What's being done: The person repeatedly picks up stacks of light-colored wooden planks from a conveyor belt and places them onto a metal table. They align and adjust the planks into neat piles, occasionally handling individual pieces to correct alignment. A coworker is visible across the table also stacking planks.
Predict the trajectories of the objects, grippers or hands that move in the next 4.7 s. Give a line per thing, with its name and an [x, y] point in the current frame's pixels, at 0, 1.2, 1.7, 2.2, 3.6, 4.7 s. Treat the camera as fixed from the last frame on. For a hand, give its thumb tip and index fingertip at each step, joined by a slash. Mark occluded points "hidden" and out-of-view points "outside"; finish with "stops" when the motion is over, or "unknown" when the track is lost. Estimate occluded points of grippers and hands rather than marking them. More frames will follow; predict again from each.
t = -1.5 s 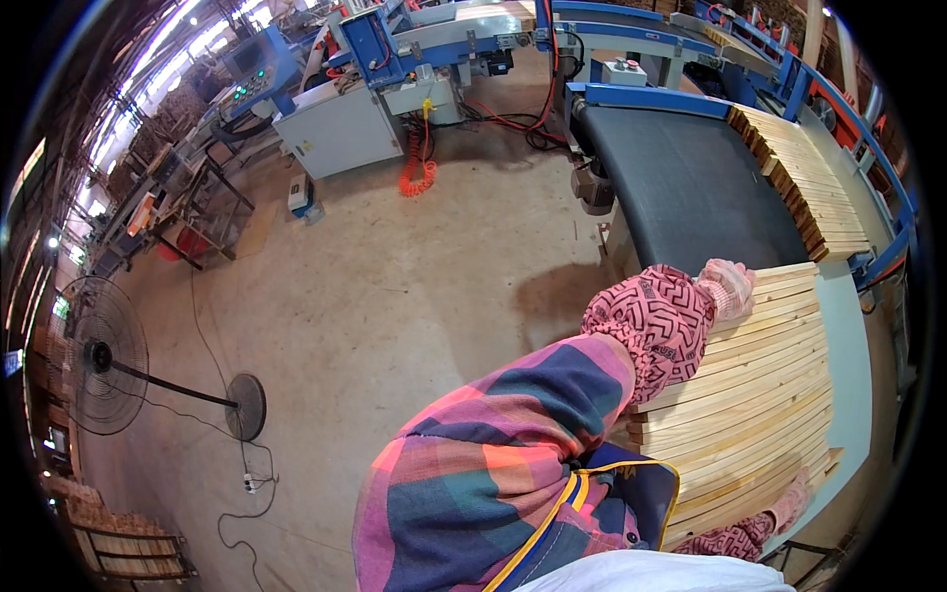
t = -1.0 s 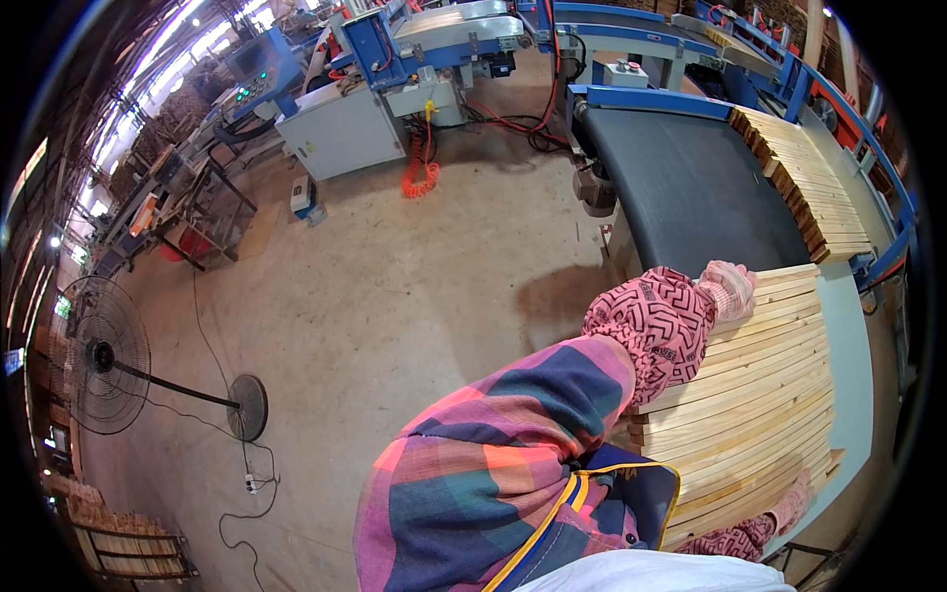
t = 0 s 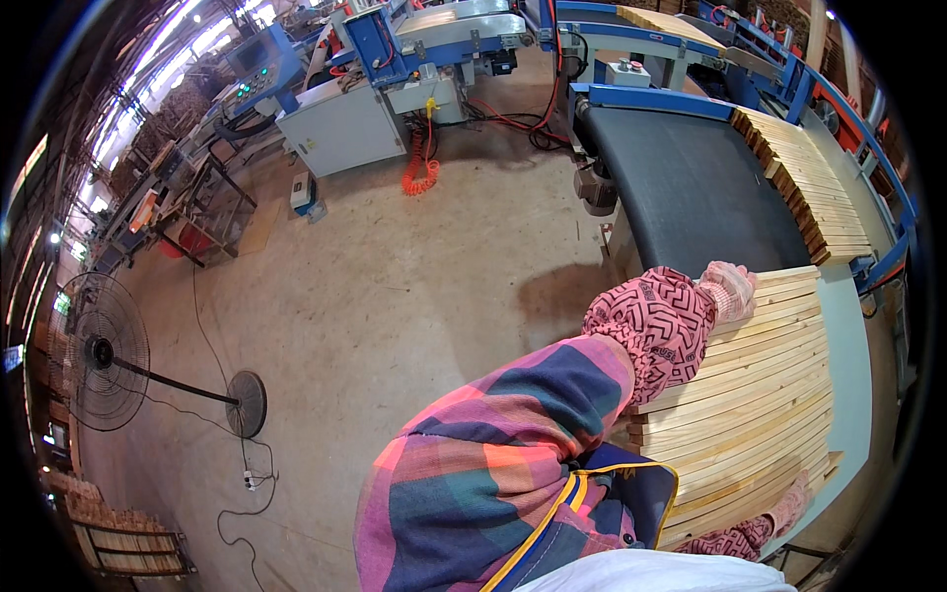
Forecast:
large batch of pale wooden planks: [747, 400] [746, 404] [749, 417] [743, 423] [744, 425] [732, 425]
left hand: [747, 301]/[741, 287] [733, 297]/[734, 285] [747, 305]/[742, 288] [747, 304]/[739, 287] [744, 306]/[739, 284] [697, 298]/[709, 268]
right hand: [809, 470]/[807, 491] [795, 477]/[803, 480] [801, 478]/[806, 498] [797, 477]/[802, 496] [754, 532]/[738, 544] [744, 545]/[749, 534]

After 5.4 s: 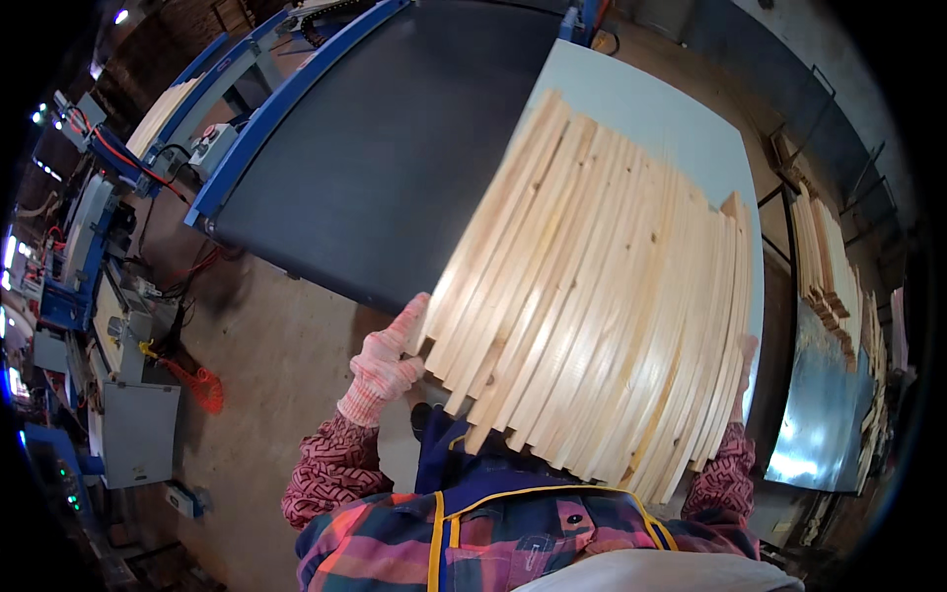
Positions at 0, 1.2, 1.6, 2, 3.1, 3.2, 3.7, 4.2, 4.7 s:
large batch of pale wooden planks: [592, 296] [299, 160] [329, 119] stops
left hand: [420, 359]/[420, 298] [289, 346]/[291, 339] [480, 399]/[488, 394] [573, 474]/[575, 464] [748, 454]/[752, 441] [760, 459]/[763, 446] [767, 451]/[781, 426] [790, 439]/[794, 417] [793, 426]/[792, 409]
right hand: [734, 343]/[721, 331] [349, 271]/[348, 270] [488, 459]/[509, 433] [589, 547]/[586, 541] [653, 563]/[642, 566] [673, 560]/[662, 561] [709, 545]/[712, 536] [750, 527]/[748, 525] [782, 497]/[779, 495]

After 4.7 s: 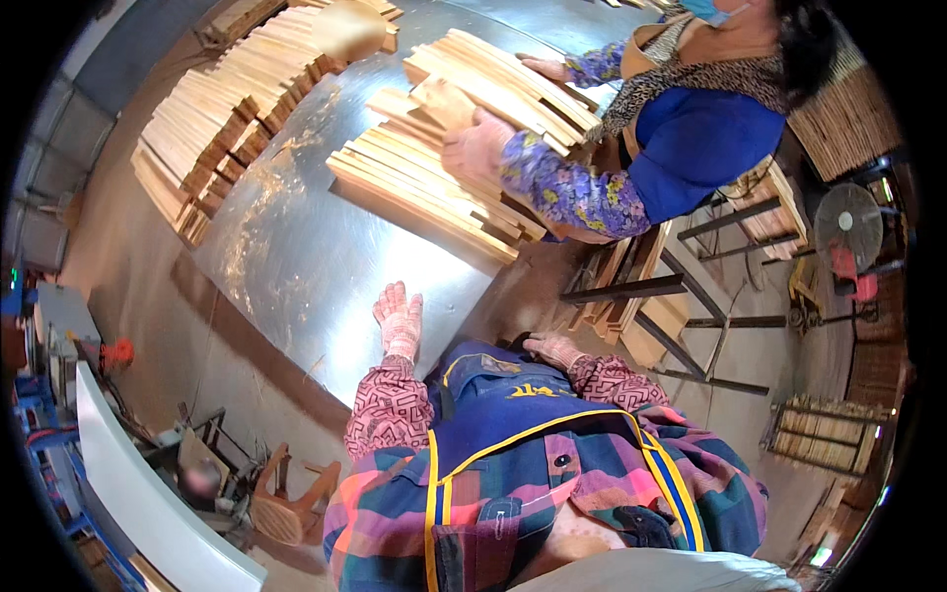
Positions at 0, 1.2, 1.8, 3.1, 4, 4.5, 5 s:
small bundle of pale wooden planks: [429, 192] [427, 192] [383, 221] [374, 265] [368, 252] [356, 278] [356, 278]
single pale wooden plank: hidden hidden hidden hidden [354, 238] [287, 312] [340, 372]
single pale wooden plank: hidden hidden hidden hidden [427, 187] [389, 208] [389, 340]
left hand: [418, 301]/[397, 285] [438, 273]/[412, 266] [422, 270]/[355, 258] [393, 288]/[365, 304] [427, 285]/[414, 285] [350, 365]/[318, 365] [387, 426]/[366, 419]
right hand: [530, 351]/[526, 348] [523, 215]/[524, 215] [402, 248]/[428, 196] [410, 236]/[411, 236] [428, 261]/[427, 254] [418, 238]/[428, 230] [331, 237]/[342, 243]

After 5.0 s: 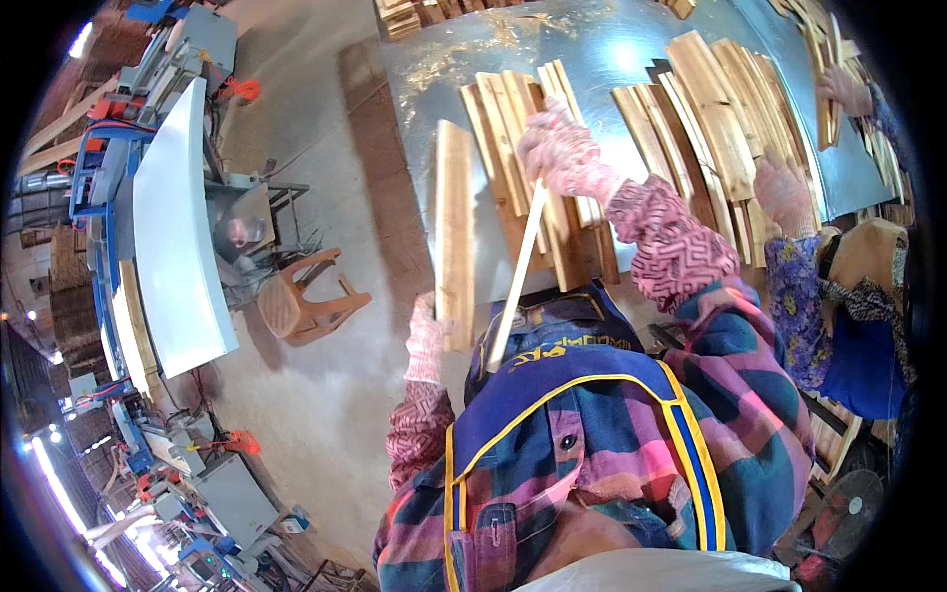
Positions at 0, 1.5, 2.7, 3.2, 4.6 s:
small bundle of pale wooden planks: [533, 166] [559, 161] [175, 316] [141, 332] [141, 332]
few brownish wooden planks: hidden hidden [165, 324] [147, 323] [147, 359]
left hand: [456, 311]/[442, 290] [569, 201]/[526, 166] [157, 339]/[155, 332] [128, 381]/[119, 374] [123, 355]/[113, 359]
right hand: [551, 118]/[558, 132] [594, 177]/[596, 185] [154, 316]/[158, 314] [136, 315]/[143, 309] [139, 355]/[146, 343]

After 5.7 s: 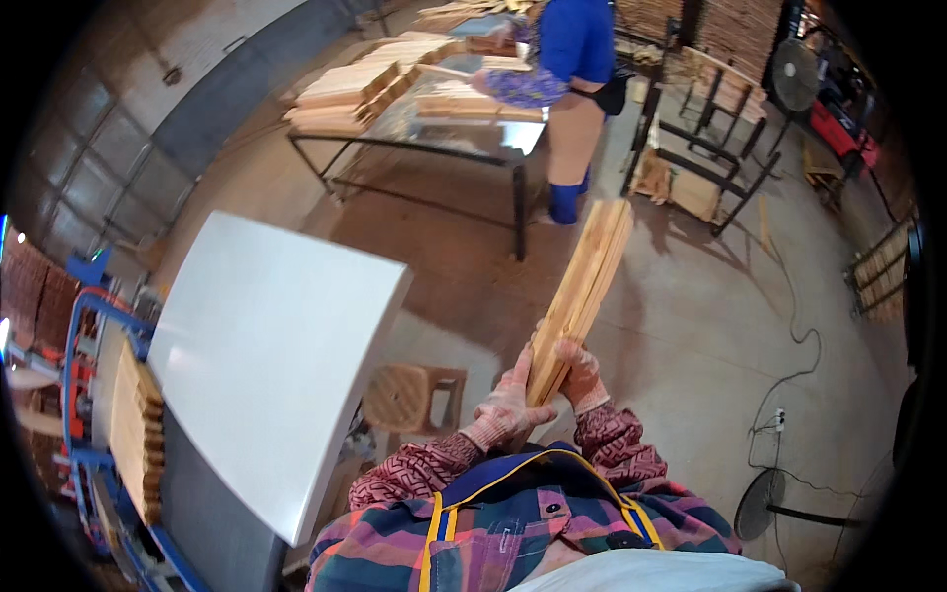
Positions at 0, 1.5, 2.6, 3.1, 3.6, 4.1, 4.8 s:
few brownish wooden planks: [580, 300] [669, 98] [651, 102] [641, 105] hidden hidden hidden
left hand: [555, 413]/[524, 348] [665, 164]/[650, 156] [640, 123]/[622, 125] [508, 99]/[479, 105] [502, 102]/[469, 106] [506, 91]/[479, 90] [488, 114]/[468, 130]
right hand: [565, 342]/[547, 326] [661, 167]/[654, 173] [653, 137]/[654, 150] [629, 140]/[630, 146] [532, 94]/[527, 88] [538, 104]/[527, 92] [511, 100]/[506, 106]

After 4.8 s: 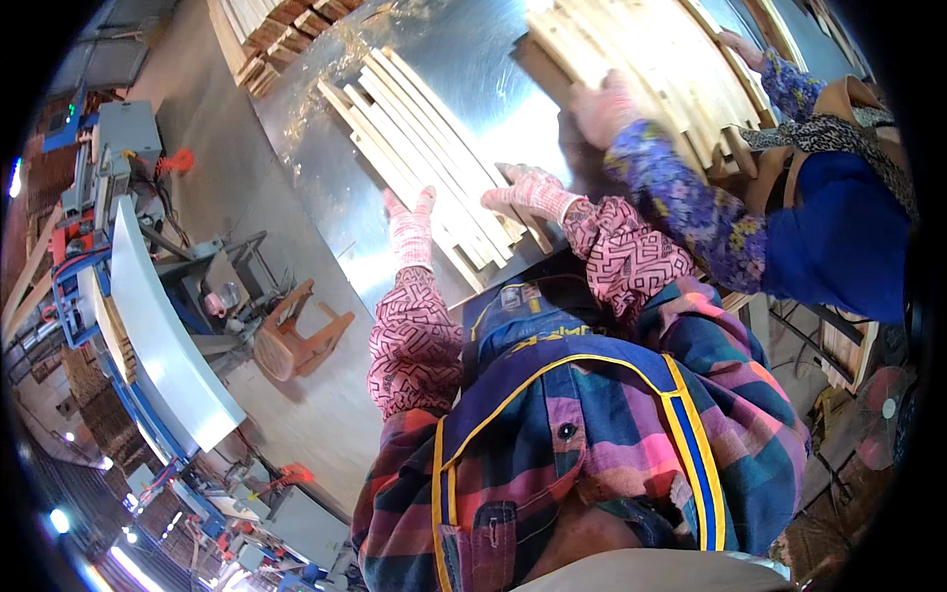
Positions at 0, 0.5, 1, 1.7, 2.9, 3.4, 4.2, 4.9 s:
bundle of uneven pale wooden planks: [432, 163] [433, 174] [441, 219] [434, 235] [216, 397] [182, 377] [171, 388] [171, 388]
knotty wooden plank: hidden hidden hidden hidden hidden [193, 394] [152, 392] [157, 386]
long pale wooden plank: hidden hidden hidden hidden hidden hidden [168, 398] [173, 375]
left hand: [433, 187]/[390, 188] [461, 224]/[412, 212] [458, 276]/[410, 255] [432, 285]/[430, 274] [222, 413]/[219, 396] [188, 403]/[191, 392] [164, 412]/[165, 397] [165, 401]/[164, 382]
right hand: [483, 199]/[501, 163] [471, 205]/[483, 176] [475, 265]/[501, 223] [491, 247]/[494, 234] [192, 391]/[203, 386] [176, 369]/[180, 355] [173, 403]/[175, 401] [212, 410]/[199, 399]

